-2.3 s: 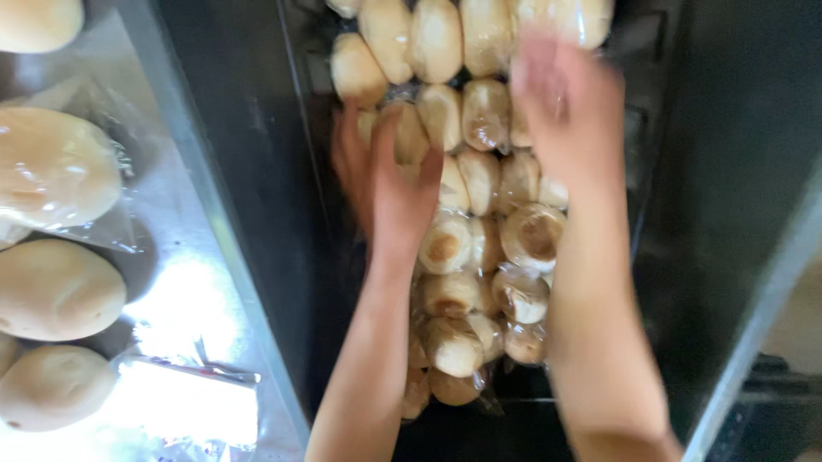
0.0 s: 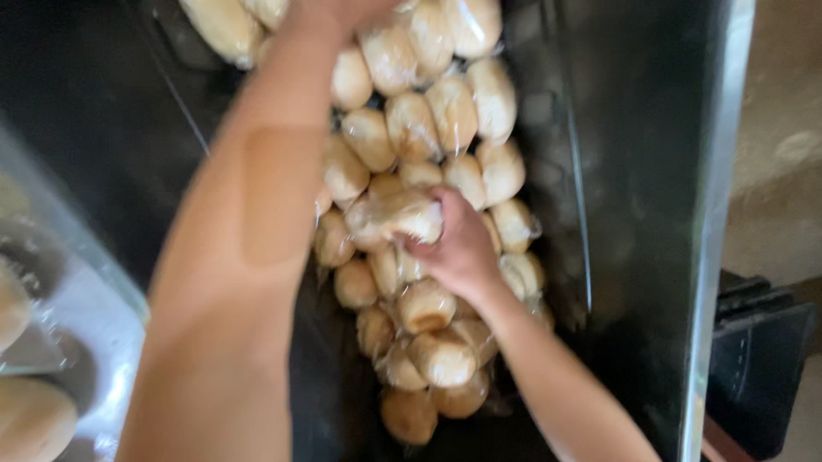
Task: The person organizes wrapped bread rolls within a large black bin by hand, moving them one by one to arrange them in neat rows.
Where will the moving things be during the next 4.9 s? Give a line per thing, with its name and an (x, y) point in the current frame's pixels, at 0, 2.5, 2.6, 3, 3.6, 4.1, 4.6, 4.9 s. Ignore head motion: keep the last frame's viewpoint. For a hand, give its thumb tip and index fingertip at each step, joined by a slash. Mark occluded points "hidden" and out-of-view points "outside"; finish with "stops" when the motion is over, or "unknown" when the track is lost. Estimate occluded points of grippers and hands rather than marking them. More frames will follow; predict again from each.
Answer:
wrapped golden bread roll: (460, 391) (460, 391) (460, 391) (460, 391) (460, 391) (368, 389) (389, 371) (366, 342)
wrapped golden bread roll: (408, 415) (408, 415) (408, 415) (408, 415) (382, 411) hidden hidden hidden
wrapped golden bread roll: (473, 340) (473, 340) (473, 340) (473, 340) (473, 340) (473, 340) (426, 353) (419, 350)
wrapped pale bread roll: (484, 262) (484, 262) (484, 262) (452, 244) (417, 232) hidden hidden hidden
left hand: (420, 50)/(402, 49) outside outside (378, 290)/(315, 265) (393, 384)/(335, 361) (397, 419)/(348, 366) (397, 389)/(368, 346) (370, 354)/(362, 319)

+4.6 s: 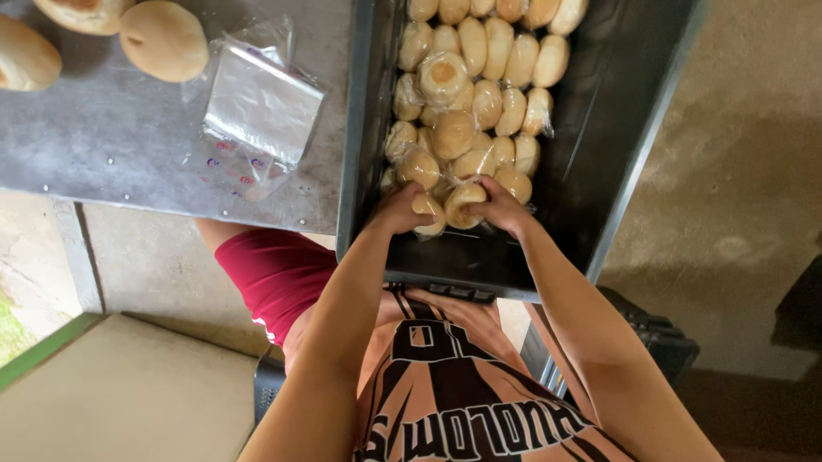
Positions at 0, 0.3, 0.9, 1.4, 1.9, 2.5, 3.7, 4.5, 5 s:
wrapped golden bread roll: (452, 133) (452, 133) (452, 133) (452, 133) (452, 133) (452, 133) (446, 122) (509, 196) hidden
wrapped golden bread roll: (419, 168) (419, 168) (419, 168) (419, 168) (419, 168) (419, 168) (419, 168) (419, 168) (436, 131)
wrapped golden bread roll: (428, 213) (417, 187) (426, 190) (434, 192) (446, 203) hidden (421, 191) stops
wrapped golden bread roll: (465, 205) (461, 200) (449, 197) (468, 177) (467, 192) (463, 200) hidden (446, 198) (446, 198)
wrapped golden bread roll: (512, 186) (512, 186) (512, 186) (512, 186) (512, 186) (495, 187) hidden hidden hidden
left hand: (432, 223)/(421, 187) (418, 195)/(425, 166) (420, 209)/(437, 167) (432, 220)/(444, 169) (452, 224)/(454, 177) (451, 226)/(464, 181) (475, 219)/(474, 179) (511, 228)/(509, 187) (514, 219)/(508, 179)
right hand: (463, 213)/(468, 182) (459, 209)/(483, 183) (440, 213)/(439, 181) (473, 152)/(478, 162) (468, 202)/(468, 191) (495, 205)/(518, 181) (440, 143)/(472, 106) (515, 190)/(522, 177) (455, 158)/(444, 108)

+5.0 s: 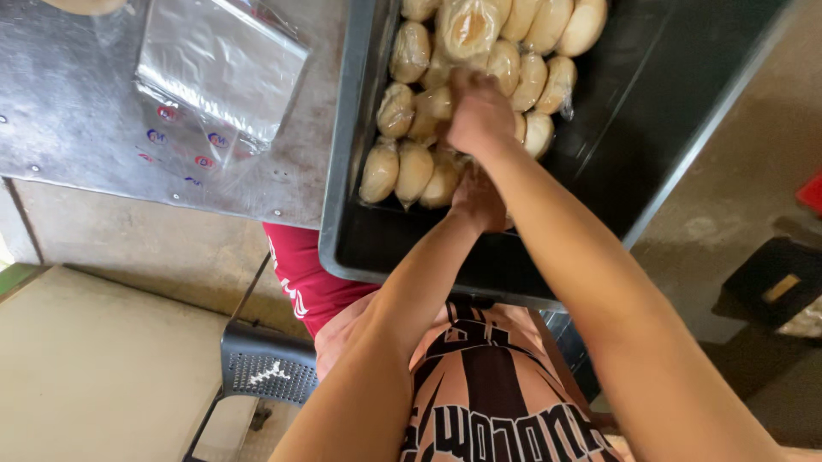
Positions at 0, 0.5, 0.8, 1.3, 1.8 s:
wrapped roll with brown ring center: (467, 26) (467, 26) (467, 26) (460, 31) (501, 146)
wrapped golden bread roll: (439, 108) (524, 198) (510, 196) (500, 207) (500, 207)
left hand: (516, 216)/(513, 169) (502, 225)/(515, 184) (501, 220)/(510, 167) (452, 218)/(452, 168) (456, 195)/(459, 145)
right hand: (460, 143)/(452, 80) (523, 212)/(533, 195) (517, 211)/(525, 182) (451, 45)/(503, 7) (491, 150)/(508, 117)

